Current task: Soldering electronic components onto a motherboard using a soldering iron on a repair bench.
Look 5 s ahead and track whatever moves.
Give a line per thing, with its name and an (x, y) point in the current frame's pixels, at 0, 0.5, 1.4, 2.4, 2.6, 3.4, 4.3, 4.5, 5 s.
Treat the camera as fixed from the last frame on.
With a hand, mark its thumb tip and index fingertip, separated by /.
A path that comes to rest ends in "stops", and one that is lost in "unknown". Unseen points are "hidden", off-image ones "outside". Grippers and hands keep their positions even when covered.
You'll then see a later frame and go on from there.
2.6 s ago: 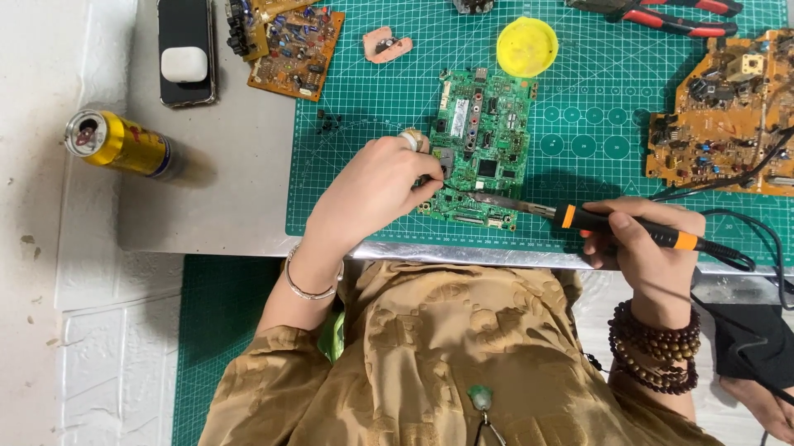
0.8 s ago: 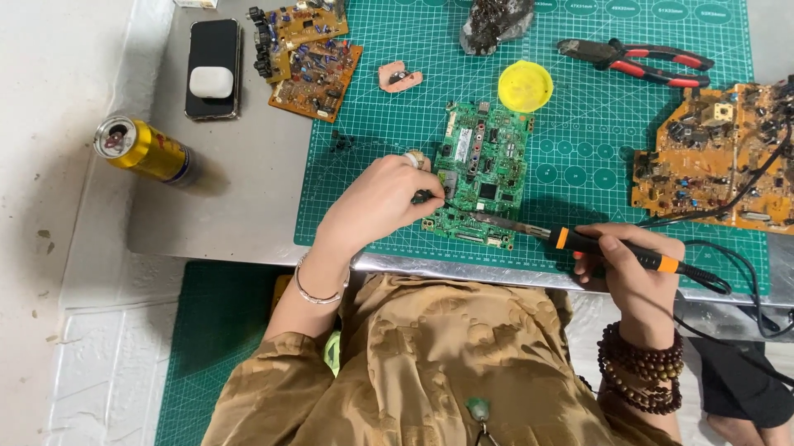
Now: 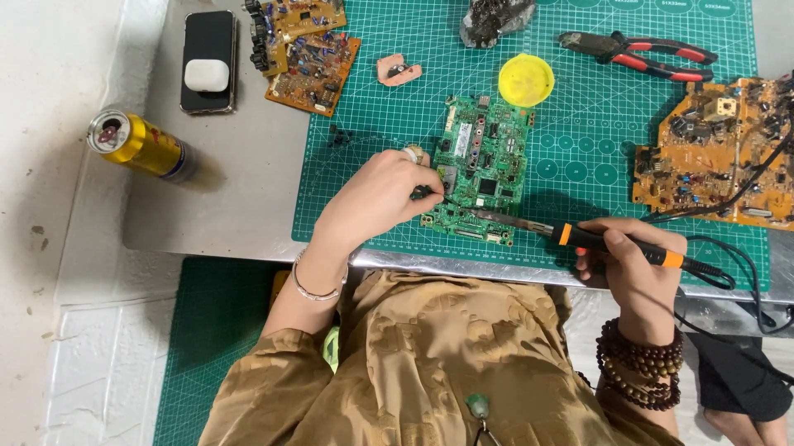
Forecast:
black and orange soldering iron: (581, 238) (580, 238) (583, 235) (581, 231) (581, 231) (581, 229) (582, 230) (584, 229) (594, 226)
right hand: (606, 226)/(584, 229) (606, 228)/(586, 230) (608, 223)/(586, 228) (607, 221)/(584, 224) (606, 220)/(583, 223) (606, 217)/(581, 222) (607, 218)/(582, 223) (609, 217)/(584, 222) (622, 218)/(597, 221)

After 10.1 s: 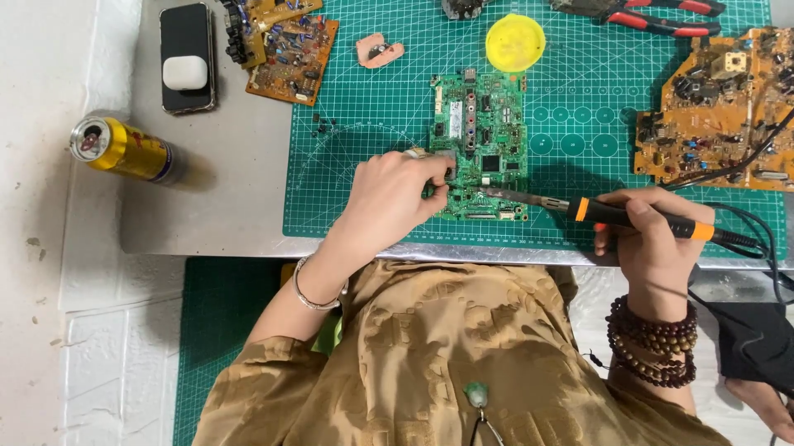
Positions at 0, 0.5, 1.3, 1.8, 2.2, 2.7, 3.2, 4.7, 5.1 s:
black and orange soldering iron: (597, 213) (596, 214) (593, 213) (601, 194) (567, 184) (631, 176) (629, 168) stops
black tweezers: (434, 185) (434, 186) (433, 188) (434, 187) (430, 188) (413, 136) (477, 30) stops
left hand: (438, 183)/(441, 185) (439, 183)/(444, 182) (436, 183)/(436, 195) (442, 187)/(442, 186) (431, 191)/(427, 201) (428, 133)/(428, 140) (487, 31)/(482, 33) (488, 36)/(483, 42) (490, 31)/(484, 40)
right hand: (631, 199)/(608, 203) (631, 201)/(610, 207) (626, 199)/(603, 205) (651, 205)/(615, 195) (619, 199)/(581, 173) (678, 192)/(651, 188) (675, 180)/(645, 172) stops

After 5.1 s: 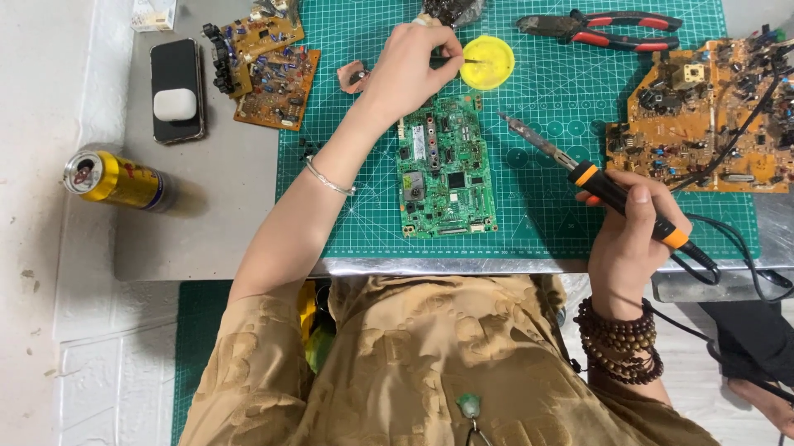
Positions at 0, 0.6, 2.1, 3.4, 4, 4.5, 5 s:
black and orange soldering iron: (597, 182) (575, 223) (554, 224) (575, 208) (575, 207) (562, 219) (555, 220)
black tweezers: (453, 59) (408, 194) (412, 202) (451, 73) (413, 101) (412, 183) (418, 198)
left hand: (463, 58)/(458, 66) (418, 200)/(415, 204) (411, 196)/(405, 208) (459, 70)/(456, 69) (430, 107)/(429, 113) (413, 186)/(412, 189) (406, 191)/(394, 212)
right hand: (638, 188)/(613, 184) (614, 213)/(591, 216) (587, 207)/(567, 218) (610, 196)/(583, 203) (611, 196)/(587, 205) (595, 202)/(573, 210) (588, 204)/(568, 213)

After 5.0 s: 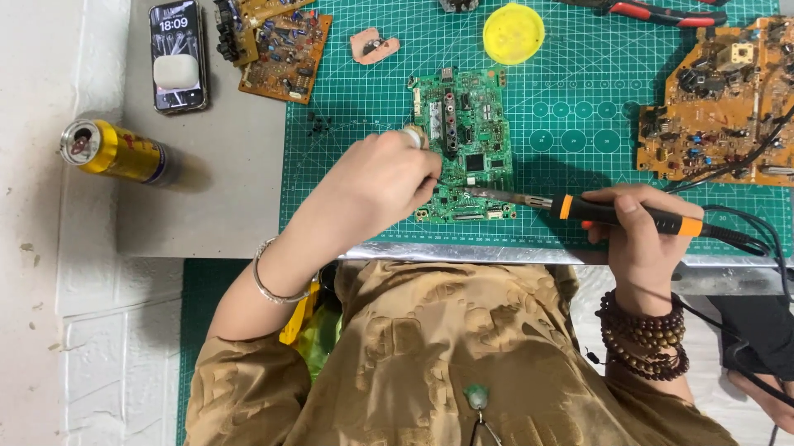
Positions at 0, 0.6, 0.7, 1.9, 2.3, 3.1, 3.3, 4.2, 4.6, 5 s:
black tweezers: (435, 181) (431, 185) (430, 184) (420, 188) stops
left hand: (423, 173)/(410, 195) (426, 181)/(421, 194) (426, 184)/(423, 194) (424, 189)/(427, 187) (421, 189)/(426, 187) (420, 192)/(426, 190) stops
right hand: (620, 193)/(596, 202) (623, 192)/(599, 204) (622, 192)/(599, 205) (620, 180)/(594, 190) (615, 178)/(596, 189) (594, 183)/(586, 191) (596, 181)/(586, 188) (605, 179)/(594, 196) stops

